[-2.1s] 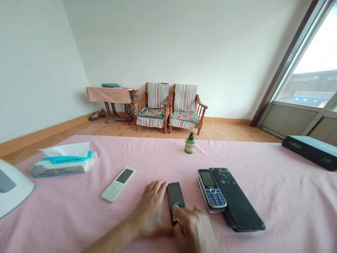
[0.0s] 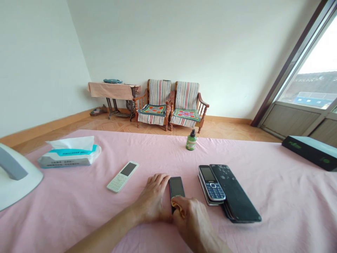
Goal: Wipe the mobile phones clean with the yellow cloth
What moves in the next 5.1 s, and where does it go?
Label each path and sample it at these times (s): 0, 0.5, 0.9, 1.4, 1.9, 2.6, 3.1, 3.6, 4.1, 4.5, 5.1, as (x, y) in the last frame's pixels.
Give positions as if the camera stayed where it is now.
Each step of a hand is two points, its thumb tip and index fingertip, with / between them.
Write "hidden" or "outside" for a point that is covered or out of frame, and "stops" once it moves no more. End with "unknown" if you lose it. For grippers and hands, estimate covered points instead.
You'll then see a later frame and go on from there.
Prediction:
yellow cloth: (176, 204) (179, 211) (178, 210) (177, 215) (180, 204) (181, 218) (172, 207) (170, 207) (171, 218) (171, 216) (182, 220)
left hand: (174, 221)/(174, 179) (169, 223)/(171, 179) (169, 223)/(170, 180) (170, 223)/(170, 179) (170, 224)/(170, 179) (169, 224)/(170, 179) (169, 222)/(170, 178) (168, 220)/(170, 179) (167, 220)/(171, 179) (168, 222)/(171, 179) (168, 224)/(171, 179)
right hand: (185, 210)/(178, 215) (185, 220)/(176, 219) (184, 217)/(176, 221) (186, 221)/(175, 220) (188, 215)/(175, 204) (189, 227)/(176, 209) (180, 217)/(171, 214) (178, 220)/(169, 215) (179, 225)/(167, 215) (180, 229)/(166, 211) (186, 227)/(175, 212)

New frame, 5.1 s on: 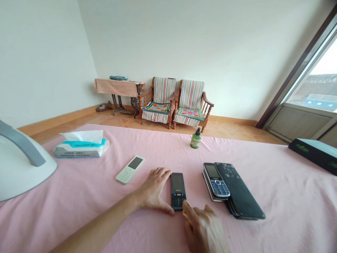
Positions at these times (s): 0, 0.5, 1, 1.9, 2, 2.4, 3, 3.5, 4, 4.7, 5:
yellow cloth: (186, 212) (181, 210) (184, 207) (184, 211) (185, 206) (178, 208) (184, 206) (186, 206) (187, 204) (182, 210) (182, 208)
right hand: (189, 219)/(180, 204) (187, 220)/(177, 203) (189, 221)/(180, 202) (192, 222)/(180, 205) (192, 219)/(181, 201) (186, 216)/(173, 205) (192, 216)/(180, 204) (186, 207)/(182, 204) (194, 208)/(181, 203) (186, 211)/(177, 204) (185, 210)/(177, 202)

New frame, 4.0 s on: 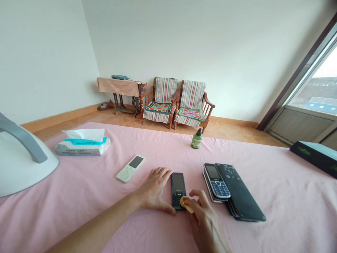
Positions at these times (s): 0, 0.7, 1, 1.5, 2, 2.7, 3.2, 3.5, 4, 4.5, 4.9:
yellow cloth: (187, 204) (182, 210) (183, 208) (185, 216) (179, 204) (195, 210) (192, 212) (196, 213) (196, 191) (180, 197) (180, 198)
left hand: (175, 215)/(176, 173) (175, 215)/(176, 174) (175, 214)/(176, 174) (175, 213)/(176, 173) (175, 212)/(176, 173) (177, 218)/(177, 176) (178, 216)/(183, 192) (175, 205)/(180, 195) (167, 201)/(172, 203) (169, 199)/(174, 199) (169, 199)/(174, 200)
right hand: (195, 208)/(182, 203) (187, 211)/(178, 204) (186, 210)/(177, 201) (185, 210)/(179, 211) (179, 209)/(176, 215) (190, 194)/(185, 195) (185, 197)/(182, 201) (192, 194)/(188, 196) (192, 181)/(187, 181) (186, 195)/(174, 189) (185, 193)/(175, 187)

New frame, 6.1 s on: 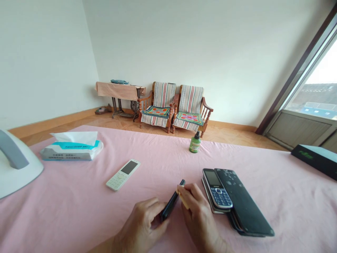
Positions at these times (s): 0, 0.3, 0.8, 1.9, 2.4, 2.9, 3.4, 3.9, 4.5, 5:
black keypad phone: (173, 201) (173, 199) (176, 202) (181, 204) (181, 205) (181, 201) (181, 199) (181, 196) (181, 197) (179, 195)
yellow cloth: (183, 199) (179, 210) (181, 221) (190, 219) (192, 221) (193, 215) (195, 214) (188, 206) (184, 178) (184, 200)
left hand: (164, 218)/(167, 222) (167, 220)/(167, 223) (169, 221)/(169, 229) (181, 235)/(178, 229) (185, 238)/(184, 216) (178, 229)/(186, 207) (181, 228)/(189, 220) (182, 228)/(193, 216) (178, 230)/(192, 218) (178, 229)/(192, 216)
right hand: (186, 198)/(175, 193) (179, 211)/(168, 205) (181, 216)/(171, 214) (189, 216)/(179, 220) (191, 218)/(181, 224) (190, 210)/(180, 213) (190, 208)/(185, 217) (190, 204)/(184, 214) (188, 179)/(183, 187) (188, 205)/(180, 211)

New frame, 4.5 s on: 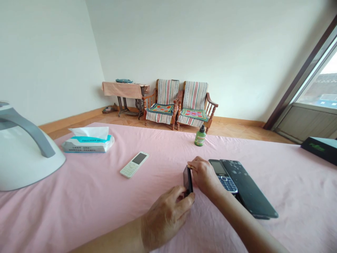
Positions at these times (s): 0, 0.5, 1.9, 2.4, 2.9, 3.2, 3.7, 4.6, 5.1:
black keypad phone: (188, 182) (186, 180) (178, 182) (178, 184) (184, 183) (184, 188) (178, 184) (179, 184) (178, 186)
yellow cloth: (190, 167) (191, 184) (196, 192) (199, 190) (195, 197) (194, 193) (195, 194) (191, 196) (191, 198)
left hand: (186, 209)/(199, 199) (186, 208)/(198, 197) (167, 185)/(175, 173) (176, 186)/(176, 188) (179, 186)/(182, 186) (181, 190)/(183, 189) (181, 188)/(182, 189) (181, 188)/(182, 190) (182, 190)/(183, 193)
right hand: (194, 167)/(189, 174) (195, 188)/(188, 194) (195, 190)/(189, 194) (195, 180)/(194, 191) (195, 182)/(190, 184) (195, 185)/(189, 179) (197, 196)/(189, 181) (193, 196)/(185, 182) (194, 195)/(184, 184)

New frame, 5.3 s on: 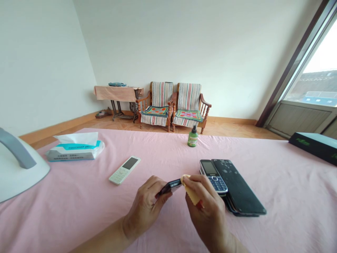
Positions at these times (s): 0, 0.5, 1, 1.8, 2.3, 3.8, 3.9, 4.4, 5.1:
black keypad phone: (170, 186) (170, 187) (166, 183) (173, 207) (161, 176) (164, 180) (165, 180) (176, 201) (176, 200)
yellow cloth: (192, 193) (188, 186) (180, 198) (189, 189) (180, 197) (176, 203) (182, 199) (184, 195) (179, 185)
left hand: (170, 192)/(170, 194) (171, 189)/(171, 190) (167, 182)/(168, 183) (174, 198)/(178, 201) (161, 172)/(164, 178) (163, 175)/(167, 182) (163, 176)/(167, 183) (173, 196)/(169, 177) (172, 225)/(173, 218)
right hand: (189, 190)/(180, 182) (188, 181)/(183, 176) (177, 187)/(176, 199) (186, 186)/(180, 181) (179, 199)/(170, 192) (177, 202)/(168, 194) (179, 201)/(169, 194) (184, 196)/(175, 190) (185, 190)/(174, 189)

